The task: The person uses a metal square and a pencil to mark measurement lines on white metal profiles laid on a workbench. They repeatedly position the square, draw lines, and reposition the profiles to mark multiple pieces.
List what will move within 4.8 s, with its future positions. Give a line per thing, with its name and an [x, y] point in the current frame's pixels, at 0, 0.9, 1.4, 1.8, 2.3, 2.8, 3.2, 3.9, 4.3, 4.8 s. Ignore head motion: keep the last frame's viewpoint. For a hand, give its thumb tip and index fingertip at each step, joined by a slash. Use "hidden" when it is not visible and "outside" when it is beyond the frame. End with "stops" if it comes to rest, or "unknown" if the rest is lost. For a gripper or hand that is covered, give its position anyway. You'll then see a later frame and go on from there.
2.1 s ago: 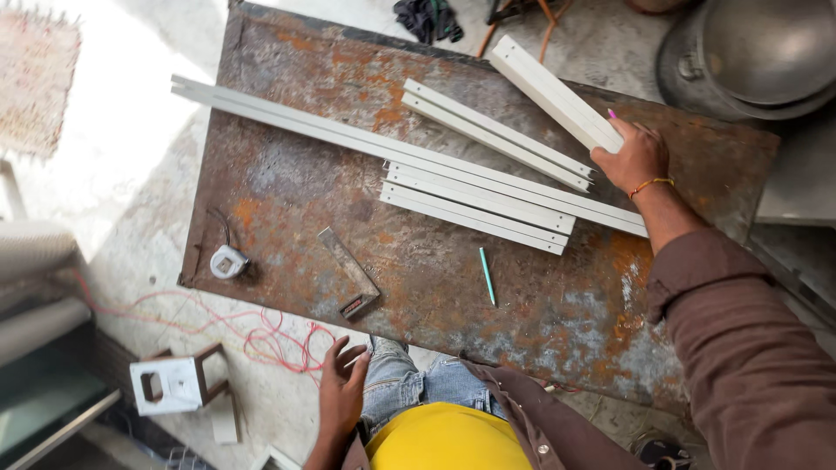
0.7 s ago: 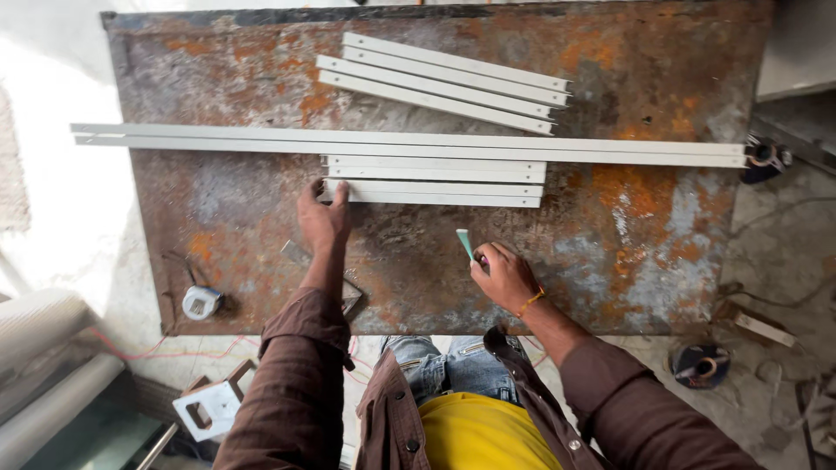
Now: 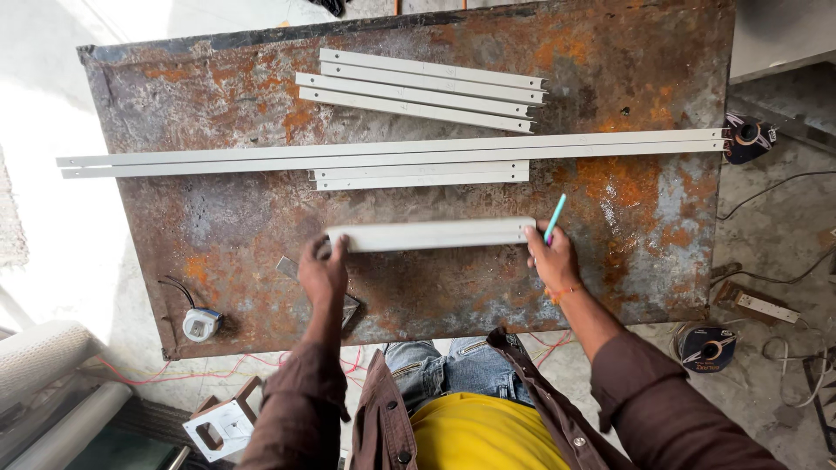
short white metal profile: [430, 230] [439, 252] [437, 253] [440, 249] [433, 249] [449, 242] stops
short white metal profile: [431, 242] [442, 283] [440, 273] [443, 270] [435, 269] [453, 264] stops
teal pen: [554, 221] [568, 254] [561, 252] [552, 251] [547, 249] [569, 241] [582, 246] [574, 232] stops
pink pencil: [549, 240] [556, 256] [561, 265] [558, 263] [550, 260] [582, 254] [601, 255] [462, 308] [586, 247] [572, 232]
silver tape measure: [201, 325] [201, 325] [201, 325] [201, 325] [201, 325] [201, 325] [200, 317] [419, 325] [312, 282] [332, 260]
left hand: [343, 240]/[324, 240] [365, 295]/[327, 271] [355, 285]/[338, 275] [354, 283]/[338, 273] [349, 283]/[334, 274] [291, 285]/[252, 273] [221, 327]/[195, 301] [432, 340]/[411, 309] [330, 282]/[329, 271] [345, 263]/[343, 253]
right hand: [527, 229]/[528, 229] [536, 267]/[548, 272] [531, 266]/[544, 255] [530, 262]/[538, 250] [525, 258]/[534, 252] [561, 240]/[564, 262] [576, 246]/[591, 255] [434, 313]/[431, 313] [552, 241]/[558, 236] [540, 226]/[549, 224]

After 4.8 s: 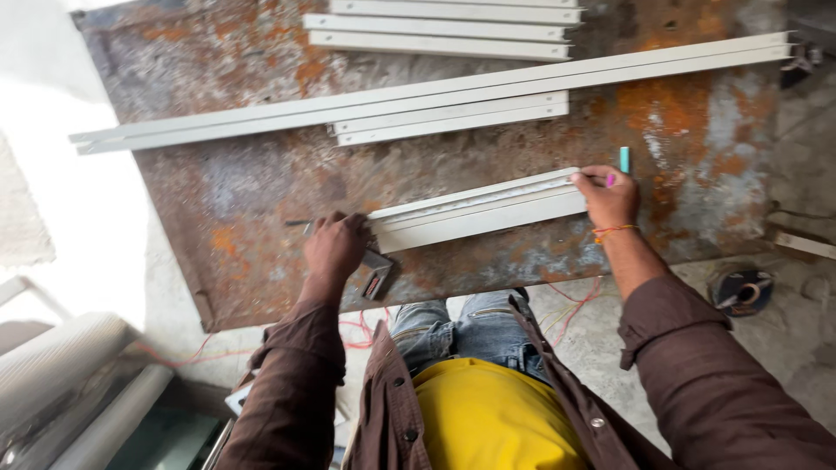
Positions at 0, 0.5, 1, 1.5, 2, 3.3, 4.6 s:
pink pencil: [609, 180] [621, 178] [516, 211] [502, 208] [493, 209] [486, 183] [513, 194]
right hand: [572, 176]/[581, 173] [607, 157]/[594, 168] [502, 217]/[499, 209] [491, 211]/[491, 205] [483, 210]/[482, 206] [486, 200]/[484, 188] [501, 192]/[498, 179]

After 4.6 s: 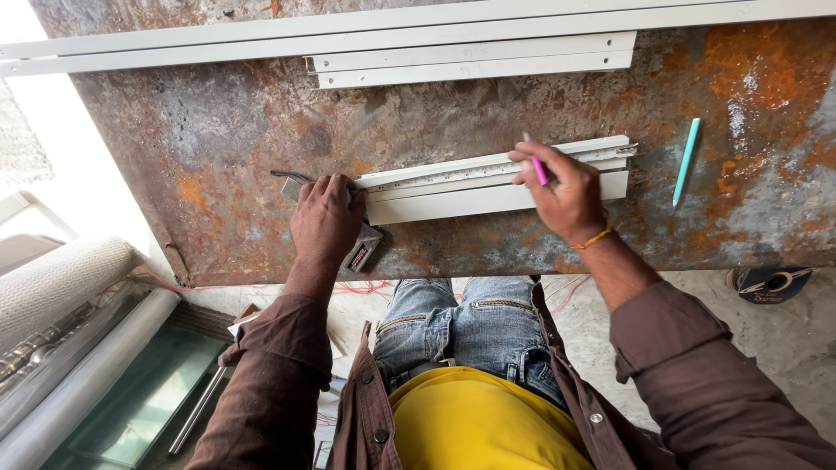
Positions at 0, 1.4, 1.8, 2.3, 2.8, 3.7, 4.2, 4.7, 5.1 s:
short white metal profile: [494, 168] [494, 168] [494, 168] [494, 168] [494, 168] [494, 168] [494, 168] [480, 162] [474, 168]
short white metal profile: [495, 200] [495, 200] [495, 200] [495, 200] [495, 200] [495, 200] [495, 200] [475, 193] [469, 197]
pink pencil: [537, 166] [541, 178] [540, 177] [501, 186] [481, 187] [483, 186] [477, 273] [472, 154] [459, 159]
silver tape measure: [345, 193] [346, 193] [346, 194] [348, 196] [349, 198] [349, 197] [336, 219] [235, 258] [235, 258]
left hand: [362, 196]/[348, 190] [364, 195]/[349, 189] [365, 195]/[350, 189] [365, 196]/[351, 190] [366, 197]/[351, 192] [366, 196]/[352, 190] [353, 234]/[327, 209] [306, 235]/[279, 223] [358, 214]/[349, 207]
right hand: [523, 163]/[521, 145] [526, 178]/[525, 172] [525, 176]/[524, 170] [487, 187]/[488, 183] [470, 189]/[469, 182] [471, 190]/[470, 183] [465, 280]/[458, 269] [477, 222]/[456, 156] [472, 214]/[444, 161]

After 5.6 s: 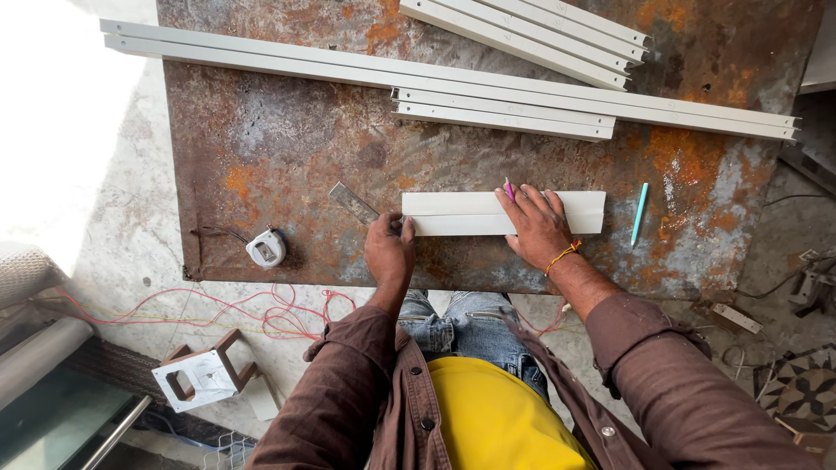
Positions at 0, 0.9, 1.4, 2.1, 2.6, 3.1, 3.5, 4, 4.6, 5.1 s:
pink pencil: [509, 191] [515, 189] [517, 188] [519, 193] [513, 193] [514, 192] [532, 218] [503, 253] [511, 226] [507, 215]
metal try square: [358, 206] [358, 206] [374, 222] [483, 208] [475, 203] stops
left hand: [409, 221]/[400, 220] [404, 218]/[399, 224] [406, 265]/[384, 250] [470, 251]/[479, 228] [459, 254]/[485, 214] stops
right hand: [511, 239]/[500, 192] [508, 243]/[506, 190] [512, 242]/[511, 191] [516, 238]/[515, 192] [511, 241]/[510, 194] [510, 243]/[510, 193] [530, 217]/[529, 204] [499, 251]/[498, 235] [504, 228]/[503, 214] [505, 223]/[504, 207]

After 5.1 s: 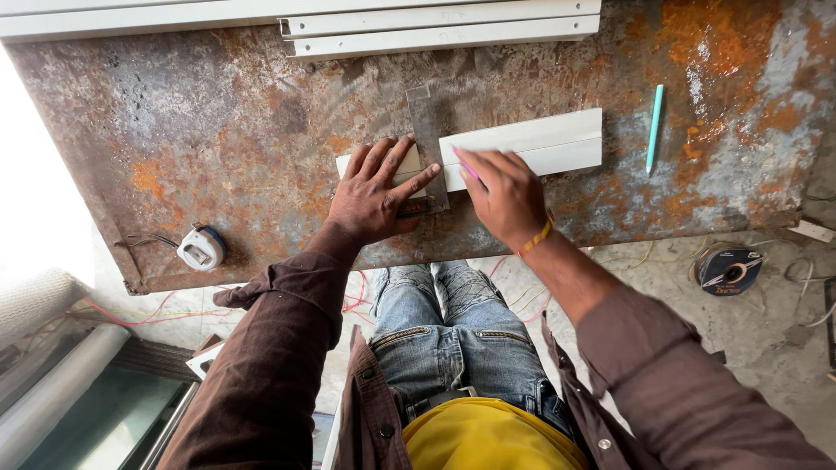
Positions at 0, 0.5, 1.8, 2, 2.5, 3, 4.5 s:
pink pencil: [465, 163] [563, 126] [561, 108] [556, 119] [502, 132] [500, 129] [521, 114]
metal try square: [427, 150] [428, 149] [475, 135] [474, 134] [474, 135] [475, 135] [451, 143]
left hand: [417, 223]/[439, 166] [418, 221]/[439, 166] [457, 212]/[486, 149] [459, 211]/[488, 148] [457, 211]/[488, 150] [458, 211]/[489, 149] [443, 214]/[464, 157]
right hand: [463, 175]/[458, 154] [542, 194]/[547, 136] [541, 150]/[545, 114] [543, 156]/[544, 128] [513, 148]/[510, 128] [514, 152]/[508, 130] [528, 185]/[514, 121]

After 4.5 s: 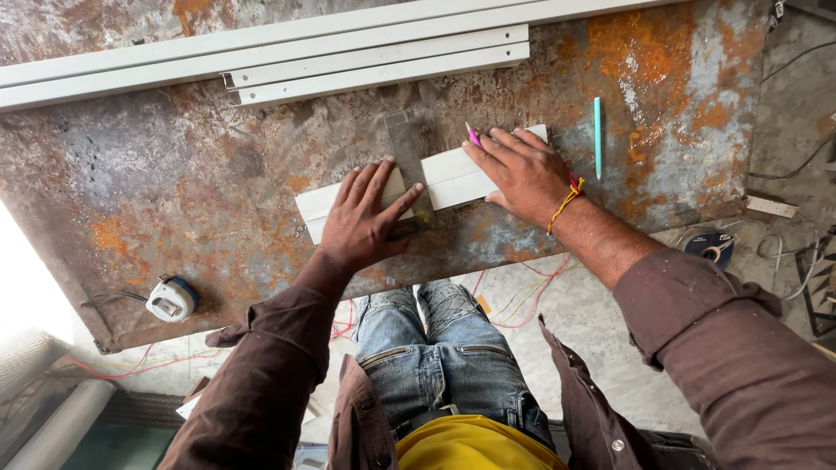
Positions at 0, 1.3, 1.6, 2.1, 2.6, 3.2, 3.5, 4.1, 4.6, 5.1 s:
short white metal profile: [422, 172] [422, 172] [422, 172] [422, 172] [422, 172] [422, 172] [432, 166] [439, 163] [443, 162] [449, 158]
short white metal profile: [430, 197] [430, 197] [430, 197] [430, 197] [430, 197] [430, 197] [430, 197] [430, 197] [447, 186] [447, 184]
pink pencil: [474, 137] [466, 142] [439, 175] [432, 171] [427, 173] [511, 250] hidden hidden hidden hidden
metal try square: [410, 171] [406, 175] [408, 177] [409, 176] [411, 181] [414, 170] [396, 197] [363, 168] [408, 138] [406, 131]
left hand: [412, 239]/[423, 184] [408, 241]/[418, 188] [405, 245]/[420, 190] [404, 250]/[420, 190] [406, 247]/[421, 190] [407, 234]/[417, 199] [398, 259]/[403, 232] [386, 227]/[379, 199] [407, 203]/[420, 167] [409, 202]/[419, 166]
right hand: [490, 202]/[467, 145] [471, 188]/[460, 151] [440, 183]/[445, 169] [443, 186]/[439, 169] [439, 190]/[430, 166] [534, 235]/[519, 242] [502, 165]/[505, 135] [485, 160]/[483, 132] [487, 159]/[483, 140] [501, 151]/[503, 115]

